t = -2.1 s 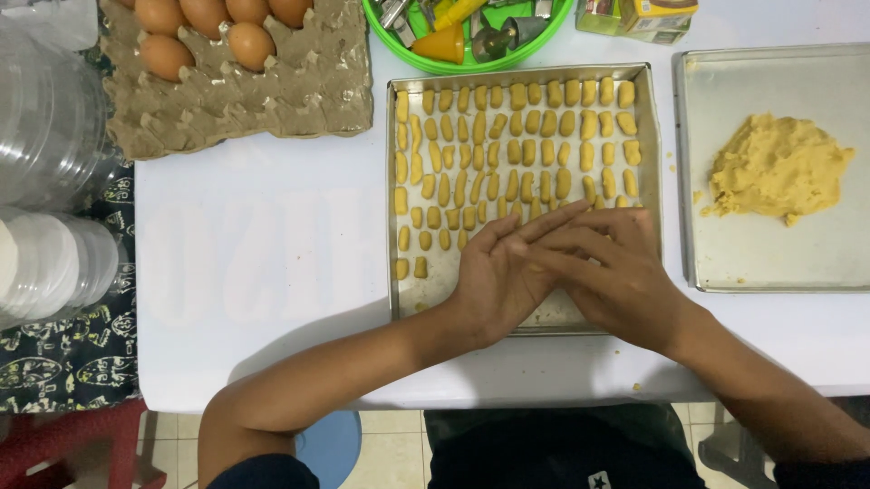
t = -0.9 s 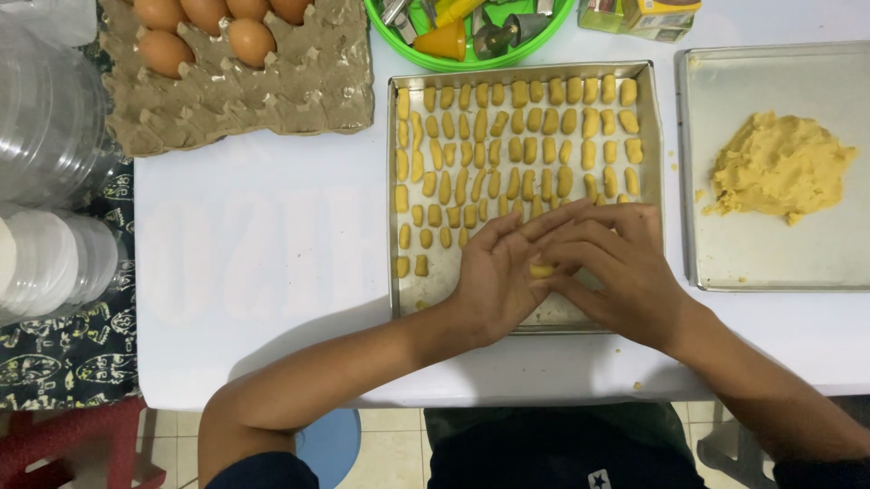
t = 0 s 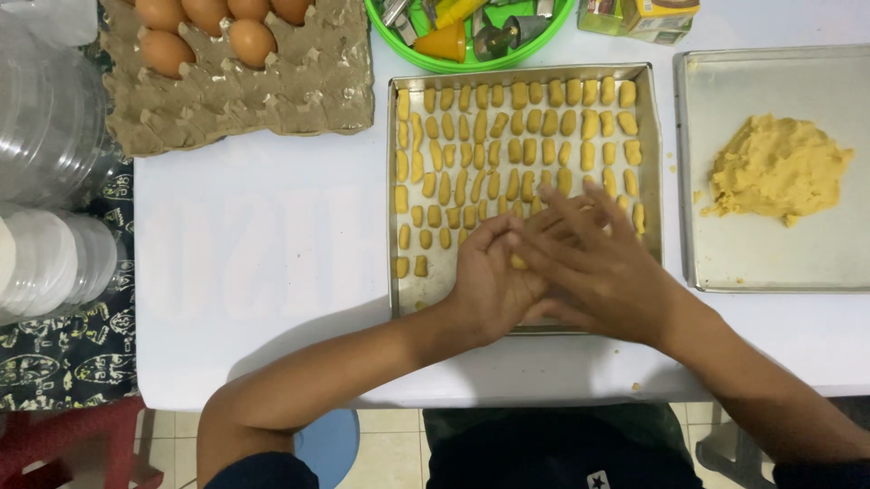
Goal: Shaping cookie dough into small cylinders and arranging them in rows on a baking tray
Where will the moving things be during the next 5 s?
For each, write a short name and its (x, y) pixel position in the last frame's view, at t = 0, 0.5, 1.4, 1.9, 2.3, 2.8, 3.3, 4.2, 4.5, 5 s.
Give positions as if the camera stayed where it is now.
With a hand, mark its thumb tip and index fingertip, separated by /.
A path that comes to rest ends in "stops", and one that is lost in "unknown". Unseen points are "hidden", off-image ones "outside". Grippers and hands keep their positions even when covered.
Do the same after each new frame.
small piece of yellow cookie dough: (518, 261) (520, 267) (524, 278) (533, 286) (535, 288) (529, 283) (530, 284) (522, 276) stops
left hand: (520, 215)/(583, 204) (516, 213)/(581, 204) (483, 191)/(582, 206) (501, 192)/(603, 220) (504, 194)/(608, 227) (498, 190)/(600, 216) (496, 194)/(597, 223) (477, 189)/(583, 207) stops
right hand: (526, 311)/(510, 244) (562, 356)/(522, 292) (574, 233)/(556, 219) (556, 234)/(548, 247) (586, 230)/(561, 249) (574, 225)/(554, 233) (545, 247)/(537, 259) (534, 269)/(550, 259) (535, 275)/(522, 266) (518, 296)/(509, 291)

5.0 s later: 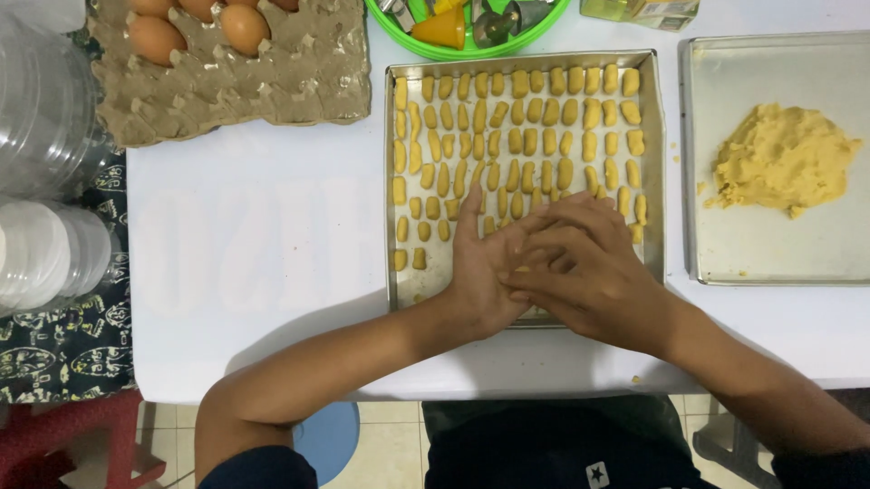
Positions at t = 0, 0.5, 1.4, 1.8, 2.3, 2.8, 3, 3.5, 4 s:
left hand: (475, 179)/(585, 196) (476, 179)/(581, 195) (467, 180)/(586, 188) (476, 182)/(585, 193) (460, 177)/(585, 190) (457, 175)/(583, 189) (469, 178)/(588, 196) (474, 184)/(589, 199) (460, 178)/(578, 188)
right hand: (517, 288)/(507, 282) (512, 290)/(515, 270) (513, 344)/(487, 292) (508, 326)/(480, 275) (535, 330)/(498, 305) (527, 343)/(481, 297) (526, 342)/(478, 290) (525, 329)/(486, 261) (532, 323)/(501, 280)

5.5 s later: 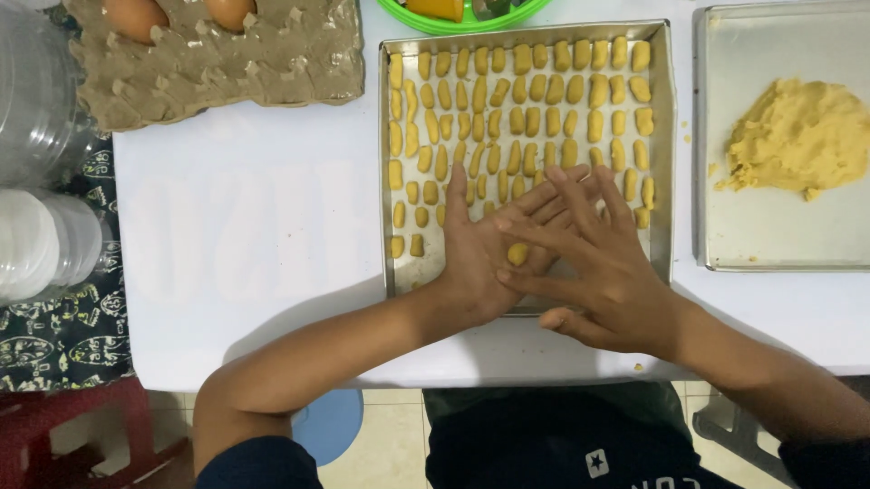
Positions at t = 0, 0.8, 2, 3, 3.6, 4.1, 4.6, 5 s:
small piece of yellow cookie dough: (517, 253) hidden (518, 238) (516, 249) (510, 251) (514, 250) (506, 263) (499, 275)
right hand: (540, 327)/(496, 281) (523, 333)/(499, 268) (509, 295)/(489, 233) (516, 301)/(512, 284) (517, 272)/(510, 238) (519, 293)/(512, 230) (527, 372)/(498, 300) (532, 353)/(502, 300)

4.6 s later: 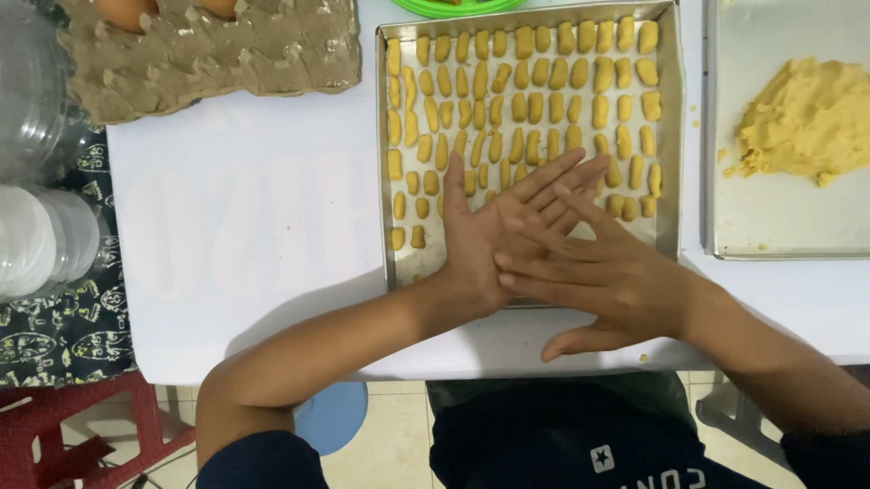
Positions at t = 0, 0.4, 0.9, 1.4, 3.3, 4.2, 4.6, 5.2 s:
small piece of yellow cookie dough: (513, 248) (507, 260) (526, 230) hidden (528, 230) (486, 192) (478, 171) (479, 169)
metal tray with a mound of dough: (801, 126) (801, 126) (801, 126) (801, 126) (801, 126) (834, 127) (840, 128) (833, 119)
left hand: (450, 148)/(581, 154) (454, 146)/(588, 153) (464, 147)/(592, 159) (465, 145)/(593, 160) (469, 141)/(598, 153) (431, 94)/(562, 102) (430, 79)/(549, 80) (435, 73)/(548, 76)
right hand: (535, 357)/(506, 285) (540, 339)/(510, 286) (540, 245)/(531, 224) (536, 238)/(527, 235) (598, 375)/(637, 425) (726, 83)/(752, 96) (718, 87)/(733, 100) (727, 98)/(693, 97)

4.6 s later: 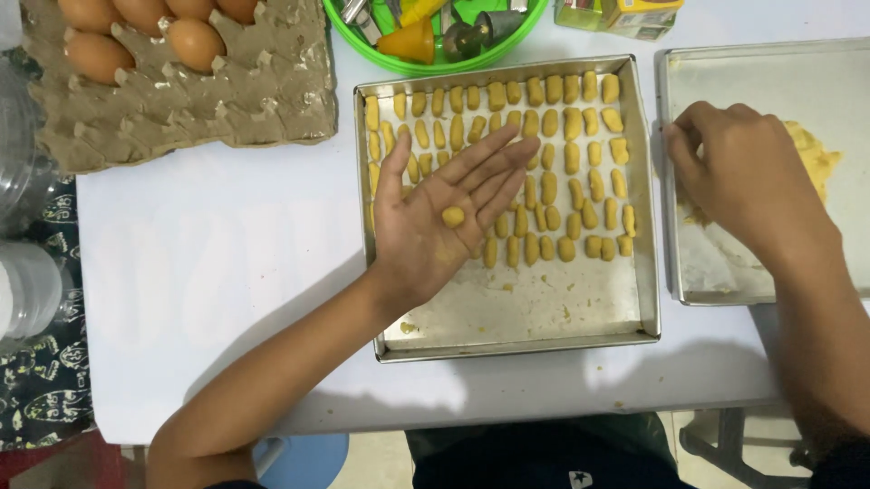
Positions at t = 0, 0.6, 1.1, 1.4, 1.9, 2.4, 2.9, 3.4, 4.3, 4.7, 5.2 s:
small piece of yellow cookie dough: (453, 216) (454, 214) (446, 203) (444, 201) (457, 211) (465, 223) (474, 235) (477, 233) (483, 231) (483, 232) hidden
metal tray with a mound of dough: (780, 173) (771, 169) (764, 167) (733, 169) stops
left hand: (404, 132)/(517, 131) (409, 127)/(515, 128) (406, 117)/(509, 119) (400, 117)/(505, 118) (420, 127)/(518, 136) (418, 137)/(519, 147) (421, 136)/(523, 150) (435, 142)/(533, 162) (442, 142)/(544, 164) (444, 143)/(547, 165) (455, 149)/(547, 166)
right hand: (672, 134)/(687, 145) (680, 145)/(650, 142) (667, 143)/(646, 124) (635, 150)/(634, 124) (505, 253)/(501, 188) (475, 265)/(465, 214) (477, 237)/(471, 219) (483, 223)/(471, 214) (475, 235)/(483, 221) stops

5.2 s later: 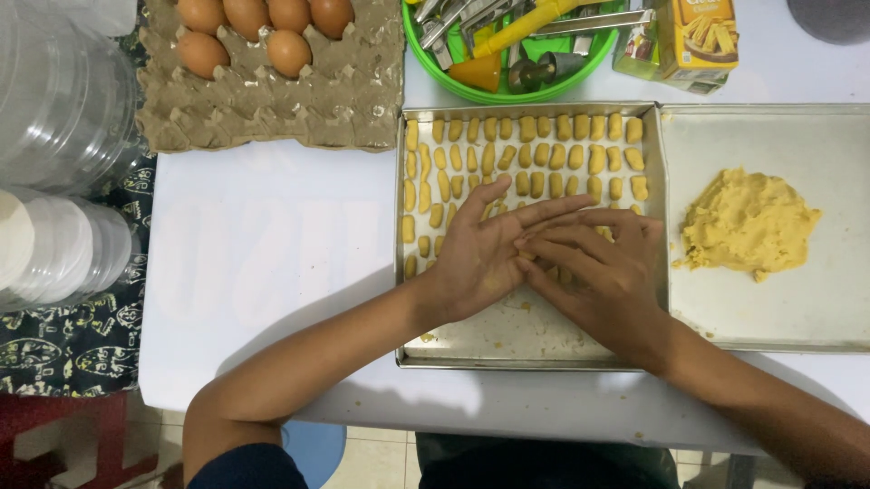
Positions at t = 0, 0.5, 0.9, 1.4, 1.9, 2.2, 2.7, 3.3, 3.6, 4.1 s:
small piece of yellow cookie dough: hidden hidden hidden hidden (493, 268) (499, 271) (502, 259) (507, 244) (509, 237) (508, 250)
left hand: (511, 177)/(592, 202) (473, 161)/(571, 181) (468, 160)/(569, 180) (463, 159)/(564, 179) (461, 161)/(563, 181) (461, 162)/(563, 181) (468, 161)/(572, 189) (475, 161)/(576, 188) (481, 161)/(578, 193) (474, 155)/(575, 188)
right hand: (520, 255)/(528, 249) (506, 294)/(501, 254) (512, 280)/(501, 250) (502, 328)/(486, 290) (502, 298)/(493, 265) (515, 296)/(502, 269) (496, 327)/(483, 270) (507, 299)/(493, 251) (514, 290)/(505, 236) (523, 310)/(505, 270)

